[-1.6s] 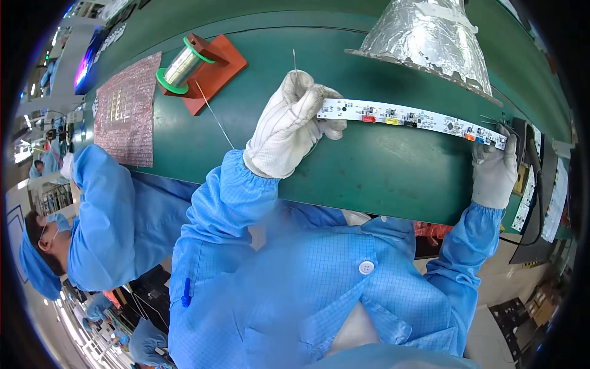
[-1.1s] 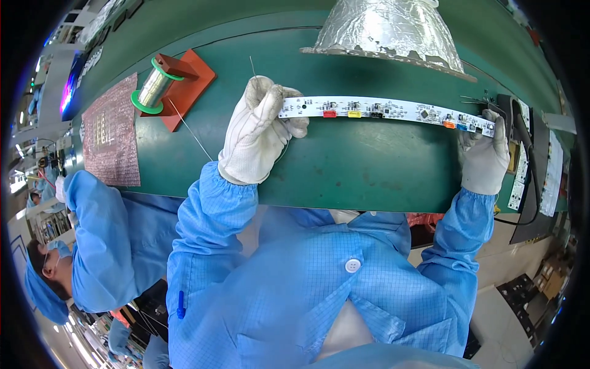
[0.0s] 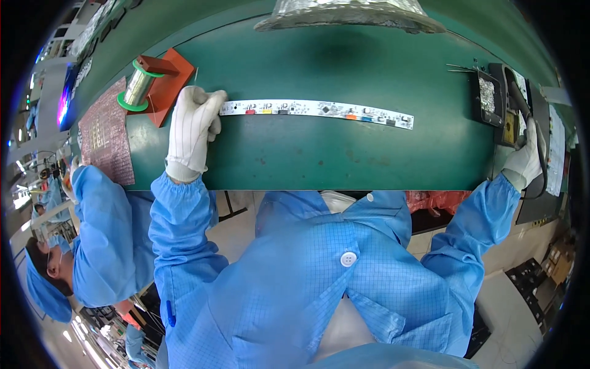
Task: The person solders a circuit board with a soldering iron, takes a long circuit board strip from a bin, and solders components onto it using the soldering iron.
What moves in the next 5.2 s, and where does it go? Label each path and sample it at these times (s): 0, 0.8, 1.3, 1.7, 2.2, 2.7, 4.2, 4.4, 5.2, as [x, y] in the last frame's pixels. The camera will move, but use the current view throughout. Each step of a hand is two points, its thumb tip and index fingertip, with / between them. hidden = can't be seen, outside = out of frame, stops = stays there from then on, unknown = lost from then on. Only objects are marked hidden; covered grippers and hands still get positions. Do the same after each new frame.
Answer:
white circuit board strip: [316, 108] [323, 115] [320, 112] [303, 111] [298, 110] [299, 111] [329, 86] [332, 90] [334, 88]
soldering iron: [518, 100] [451, 120] [446, 129] [439, 127] [431, 125] [446, 124] [471, 95] stops
solder wire: [196, 76] [219, 168] [238, 149] [235, 150] [231, 149] [231, 151] [169, 139] [170, 138] [167, 127]
left hand: [218, 101]/[213, 101] [325, 146]/[322, 139] [360, 139]/[359, 127] [356, 135]/[355, 119] [352, 124]/[354, 115] [357, 130]/[355, 119] [203, 90]/[214, 86] [203, 89]/[216, 85] [201, 94]/[205, 89]
right hand: [523, 137]/[533, 120] [459, 124]/[460, 110] [456, 134]/[456, 121] [448, 135]/[448, 121] [433, 139]/[436, 126] [455, 133]/[454, 117] [452, 112]/[468, 93] stops

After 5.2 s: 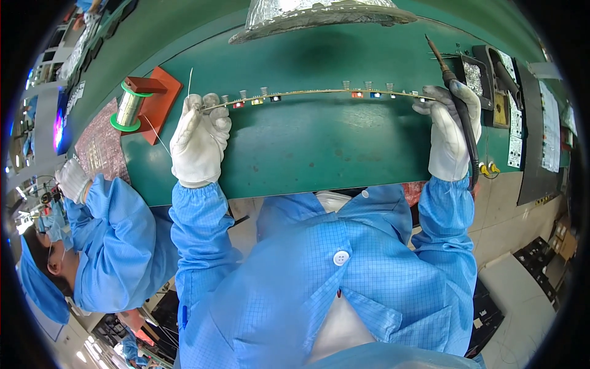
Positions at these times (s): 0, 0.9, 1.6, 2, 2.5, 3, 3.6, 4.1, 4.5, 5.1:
white circuit board strip: [315, 91] [322, 92] [326, 100] [311, 111] [338, 91] [330, 94] [316, 120] stops
soldering iron: [453, 85] [458, 85] [453, 95] [459, 114] [471, 97] [464, 93] [438, 102] [419, 110] [416, 111] [412, 112]
solder wire: [162, 143] [165, 143] [167, 148] [166, 143] [170, 151] [170, 149] [157, 141] [212, 169] [224, 157] [225, 160]
left hand: [191, 109]/[195, 104] [196, 113]/[194, 105] [204, 100]/[204, 94] [214, 92]/[213, 89] [216, 104]/[205, 95] [218, 114]/[201, 105] [222, 142]/[225, 134] [323, 144]/[314, 141] [338, 142]/[334, 143] [342, 137]/[338, 135]
right hand: [434, 105]/[450, 81] [438, 108]/[458, 86] [452, 131]/[462, 92] [442, 166]/[462, 112] [453, 116]/[468, 95] [445, 109]/[463, 92] [422, 118]/[426, 102] [434, 116]/[433, 100] [424, 114]/[427, 103] [424, 118]/[422, 104]

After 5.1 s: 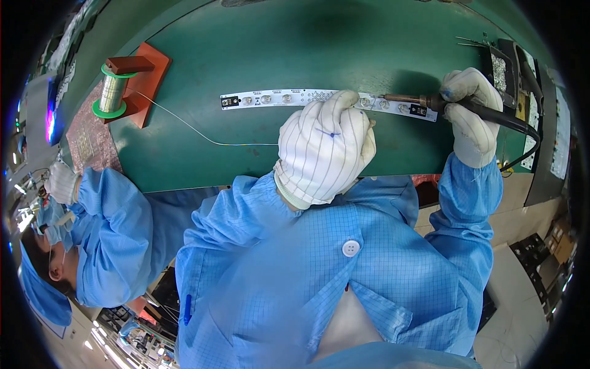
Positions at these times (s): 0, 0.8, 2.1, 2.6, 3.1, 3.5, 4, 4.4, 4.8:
white circuit board strip: [324, 96] [351, 94] [346, 93] [340, 85] [329, 99] [375, 115] [357, 108] [350, 113] [416, 75]
soldering iron: [441, 102] [502, 116] [472, 119] [449, 83] [433, 91] [455, 86] [450, 94] [453, 113] [475, 145]
solder wire: [219, 144] [227, 126] [162, 174] [161, 167] [166, 169] [161, 184] [165, 181] [171, 181] [179, 166]
left hand: [358, 121]/[354, 118] [374, 131]/[373, 121] [250, 104]/[225, 107] [252, 102]/[243, 82] [248, 118]/[226, 116] [287, 180]/[226, 162] [257, 142]/[237, 139] [246, 124]/[236, 118] [276, 103]/[257, 85]
right hand: [454, 112]/[453, 95] [507, 126]/[511, 118] [457, 113]/[469, 99] [431, 103]/[437, 91] [420, 107]/[423, 97] [444, 99]/[444, 88] [428, 110]/[442, 96] [428, 127]/[442, 121] [458, 154]/[467, 152]

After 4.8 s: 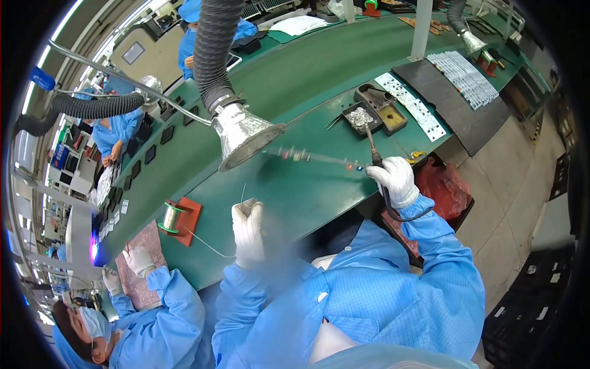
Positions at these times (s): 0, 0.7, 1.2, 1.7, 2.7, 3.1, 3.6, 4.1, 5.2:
white circuit board strip: [318, 158] [451, 78] [447, 89] [448, 83] [445, 78] [445, 77] [446, 76] [446, 76] hidden
soldering iron: [377, 160] [477, 114] [466, 117] [470, 107] [466, 99] [466, 99] [472, 90] [410, 97] [413, 109]
solder wire: [218, 253] [217, 258] [214, 257] [217, 257] [220, 255] [222, 256] [222, 256] [221, 255] [270, 220]
left hand: [263, 207]/[253, 204] [261, 207]/[252, 206] [259, 208]/[251, 207] [259, 208]/[251, 208] [260, 210]/[252, 209] [262, 210]/[254, 208] [263, 209]/[255, 208] [267, 207]/[258, 206] [301, 208]/[296, 208]
right hand: [378, 175]/[373, 167] [472, 107]/[476, 104] [462, 112]/[464, 107] [469, 102]/[465, 96] [468, 97]/[464, 89] [466, 97]/[462, 90] [461, 81]/[465, 76] [409, 91]/[409, 92] [400, 243]/[400, 243]

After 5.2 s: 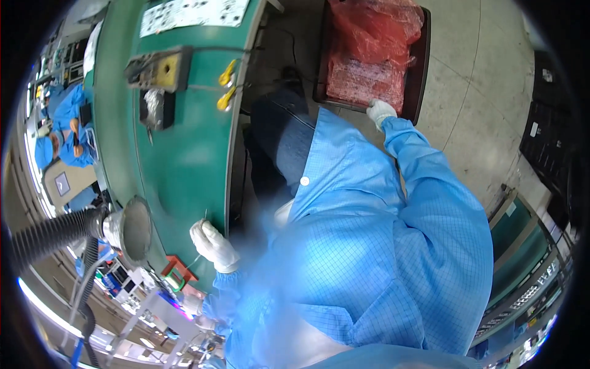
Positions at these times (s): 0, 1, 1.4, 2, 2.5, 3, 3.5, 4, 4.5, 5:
white circuit board strip: hidden [372, 64] [372, 64] [372, 64] [372, 64] [370, 62] [367, 50] [409, 65] [192, 232] [195, 241]
solder wire: [194, 261] hidden hidden hidden hidden hidden hidden [189, 247] [222, 292] [222, 298]
red bubble wrap sheet: [371, 65] [373, 17] outside [386, 3] [293, 131] stops
left hand: [205, 223]/[206, 219] [195, 206]/[195, 202] [197, 205]/[192, 201] [200, 182]/[193, 179] [191, 196]/[181, 194] [189, 203]/[176, 203] [206, 200]/[199, 199] [215, 177]/[210, 168] [201, 241]/[189, 238] [203, 250]/[202, 251]
right hand: [369, 109]/[370, 107] [416, 28]/[415, 22] [414, 28]/[418, 12] [399, 33]/[400, 23] [382, 111]/[383, 109] [375, 103]/[377, 102] [371, 95]/[367, 93] [417, 96]/[414, 77] [218, 185]/[206, 200] [193, 182]/[187, 191]

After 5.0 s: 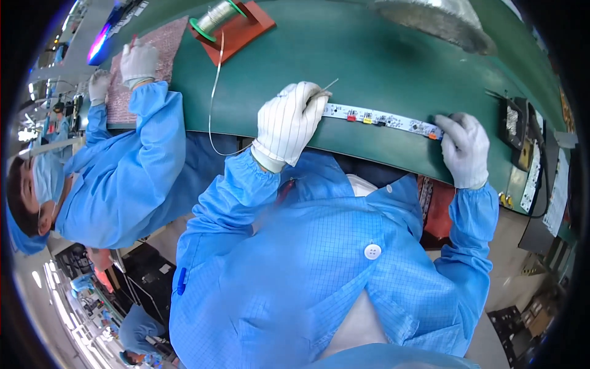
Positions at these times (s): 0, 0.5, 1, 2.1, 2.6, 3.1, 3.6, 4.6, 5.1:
white circuit board strip: [395, 122] [394, 116] [400, 116] [396, 111] [408, 115] [410, 122] [422, 125] [416, 118] [425, 122]
soldering iron: [533, 125] [533, 125] [545, 159] [420, 132] [511, 132] [523, 157] [469, 147] [522, 157] [480, 139]
solder wire: [210, 137] [216, 128] [224, 121] [233, 126] [242, 125] [287, 119] [296, 120] [307, 110] [311, 115]
left hand: [324, 97]/[318, 94] [316, 92]/[317, 88] [320, 95]/[317, 89] [344, 127]/[343, 126] [341, 128]/[338, 125] [390, 142]/[393, 136] [401, 138]/[405, 133] [409, 136]/[410, 131] [415, 133]/[416, 125]
right hand: [452, 133]/[442, 118] [539, 186]/[548, 176] [542, 197]/[542, 192] [428, 132]/[430, 127] [510, 147]/[515, 144] [521, 167]/[524, 167] [472, 158]/[477, 148] [521, 168]/[524, 165] [485, 138]/[484, 134]

